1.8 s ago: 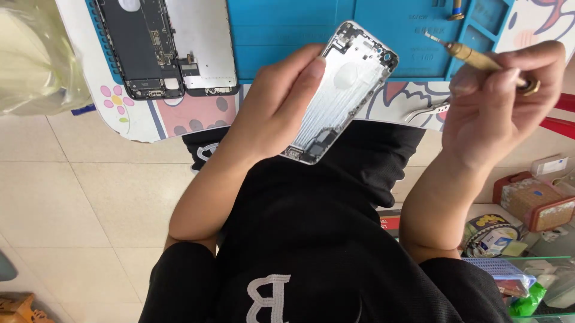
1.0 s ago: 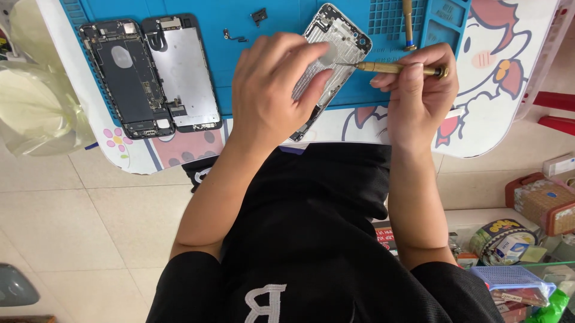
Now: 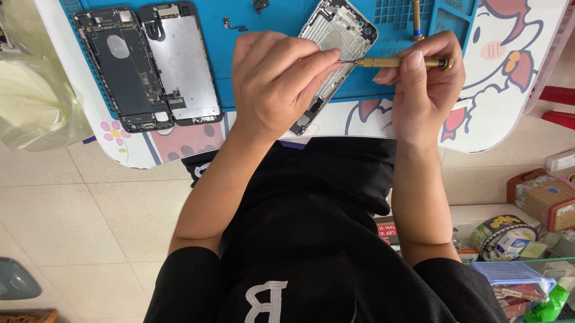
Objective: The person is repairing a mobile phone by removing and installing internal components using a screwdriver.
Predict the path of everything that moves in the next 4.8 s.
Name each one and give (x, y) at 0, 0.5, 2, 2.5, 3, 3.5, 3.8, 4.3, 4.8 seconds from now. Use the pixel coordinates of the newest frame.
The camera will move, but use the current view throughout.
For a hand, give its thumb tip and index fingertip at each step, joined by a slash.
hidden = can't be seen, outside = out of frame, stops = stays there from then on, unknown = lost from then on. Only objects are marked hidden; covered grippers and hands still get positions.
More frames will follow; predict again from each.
silver phone back housing: (325, 65) (325, 65) (287, 68) (285, 104) (291, 99) (308, 100) (270, 115) (262, 105) (260, 104)
gold precision screwdriver: (397, 63) (401, 63) (446, 67) (445, 85) (447, 84) (352, 126) (315, 147) (298, 128) (297, 132)
left hand: (343, 65)/(335, 55) (339, 72)/(338, 40) (244, 48)/(280, 40) (235, 68)/(323, 79) (238, 72)/(330, 84) (245, 75)/(330, 65) (209, 117)/(288, 74) (200, 136)/(289, 73) (195, 123)/(303, 74)
right hand: (416, 52)/(413, 61) (418, 54)/(414, 63) (475, 71)/(452, 70) (457, 93)/(452, 87) (473, 85)/(455, 84) (342, 120)/(357, 110) (303, 145)/(315, 140) (289, 129)/(295, 123) (292, 134)/(298, 128)

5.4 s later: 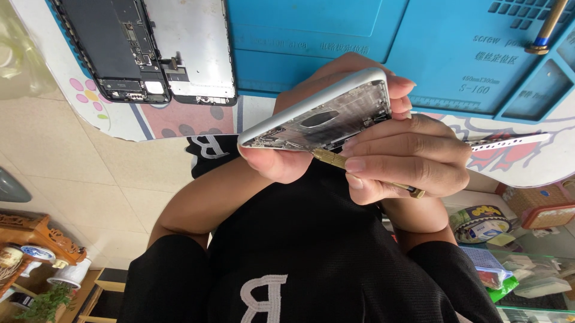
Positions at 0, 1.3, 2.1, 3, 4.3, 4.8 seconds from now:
silver phone back housing: (319, 121) (312, 101) (311, 101) (329, 85) (340, 89) (339, 86)
gold precision screwdriver: (356, 169) (343, 156) (343, 158) (503, 120) (480, 117) (480, 118)
left hand: (231, 156)/(389, 86) (213, 123)/(353, 69) (212, 121)/(356, 70) (225, 87)/(362, 31) (232, 88)/(389, 55) (230, 86)/(393, 46)
right hand: (346, 168)/(357, 161) (325, 152)/(338, 154) (323, 153)/(337, 154) (502, 104)/(518, 97) (469, 109)/(484, 102) (466, 111)/(481, 106)

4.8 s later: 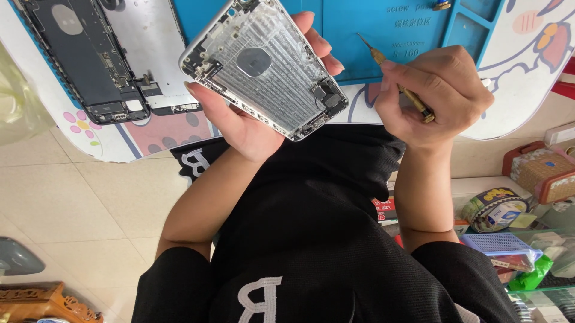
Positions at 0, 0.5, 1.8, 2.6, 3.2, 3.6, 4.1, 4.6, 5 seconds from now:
silver phone back housing: (266, 72) (266, 71) (300, 80) (303, 85) (304, 84) (303, 84) (302, 83) stops
gold precision screwdriver: (397, 77) (401, 78) (321, 90) (317, 91) (317, 90) (316, 89) (313, 97) (316, 98) (308, 102)
left hand: (176, 88)/(298, 30) (176, 90)/(295, 37) (234, 63)/(291, 64) (236, 70)/(286, 66) (238, 70)/(287, 67) (239, 72)/(286, 70) (236, 73)/(260, 49) (239, 72)/(264, 58) (239, 78)/(250, 41)
right hand: (387, 75)/(392, 66) (391, 76)/(398, 66) (312, 108)/(305, 89) (307, 104)/(302, 87) (307, 103)/(301, 86) (304, 99)/(306, 83) (300, 105)/(302, 96) (306, 103)/(303, 95) (299, 97)/(298, 96)

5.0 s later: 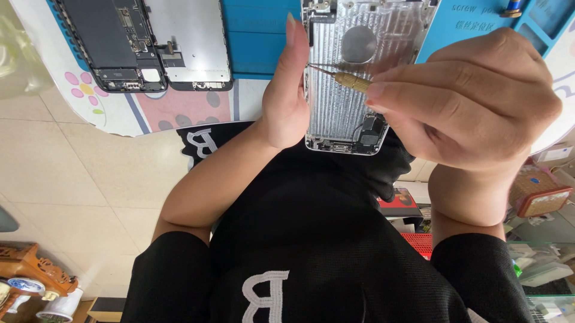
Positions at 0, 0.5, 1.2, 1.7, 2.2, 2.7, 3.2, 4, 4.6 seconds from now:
silver phone back housing: (357, 65) (341, 71) (338, 73) (354, 85) (392, 24) (443, 27) stops
gold precision screwdriver: (388, 94) (375, 85) (376, 79) (455, 45) (523, 16) (509, 38) (501, 49) (507, 55) (502, 57)
left hand: (288, 52)/(305, 9) (290, 17)/(360, 25) (304, 12)/(370, 34) (316, 14)/(390, 8) outside (433, 36)/outside (432, 38)/(439, 22) (426, 46)/(433, 31) (426, 52)/(433, 34)
right hand: (376, 87)/(380, 86) (367, 108)/(364, 84) (389, 81)/(376, 76) unknown

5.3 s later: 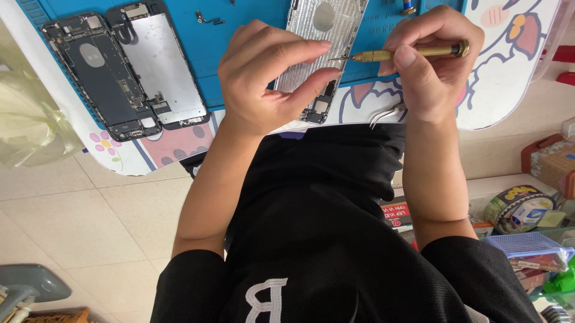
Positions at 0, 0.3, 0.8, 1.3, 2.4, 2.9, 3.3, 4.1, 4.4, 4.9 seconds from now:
gold precision screwdriver: (401, 54) (400, 55) (401, 57) (408, 53) (412, 53) (412, 52) (412, 53) (410, 54) (411, 54) (443, 29)
left hand: (339, 72)/(322, 41) (336, 69)/(320, 53) (336, 66)/(326, 60) (334, 63)/(323, 60) (338, 70)/(329, 59) (338, 70)/(330, 59) (337, 71)/(330, 61) (338, 72)/(330, 61) (339, 81)/(326, 49) (354, 81)/outside
right hand: (402, 49)/(404, 43) (401, 51)/(404, 42) (402, 54)/(403, 46) (409, 54)/(406, 43) (416, 54)/(411, 44) (414, 54)/(410, 44) (413, 54)/(410, 45) (413, 54)/(406, 45) (412, 54)/(406, 45) (459, 30)/(457, 23)

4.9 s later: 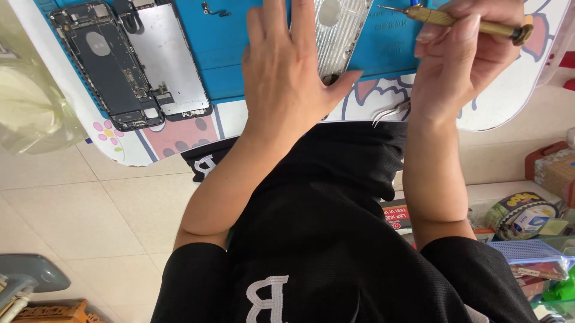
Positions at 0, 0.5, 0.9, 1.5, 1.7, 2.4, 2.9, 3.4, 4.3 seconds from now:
silver phone back housing: (323, 39) (311, 42) (299, 68) (312, 79) (312, 79) (307, 66) (307, 50) (310, 52) (313, 53)
gold precision screwdriver: (456, 21) (460, 33) (446, 85) (368, 103) (334, 95) (341, 90) (327, 85) (322, 82) (324, 81)
left hand: (362, 72)/outside (312, 70)/(290, 1) (307, 112)/(288, 11) (247, 39)/(296, 31) (245, 42)/(298, 34) (251, 58)/(291, 41) (252, 56)/(285, 36) (253, 61)/(284, 48) (255, 61)/(288, 51)
right hand: (473, 22)/(471, 15) (476, 34)/(473, 22) (465, 64)/(462, 62) (381, 107)/(392, 96) (332, 87)/(338, 83) (320, 94)/(330, 77) (312, 88)/(317, 80) (309, 77)/(308, 80) (307, 79)/(308, 81)

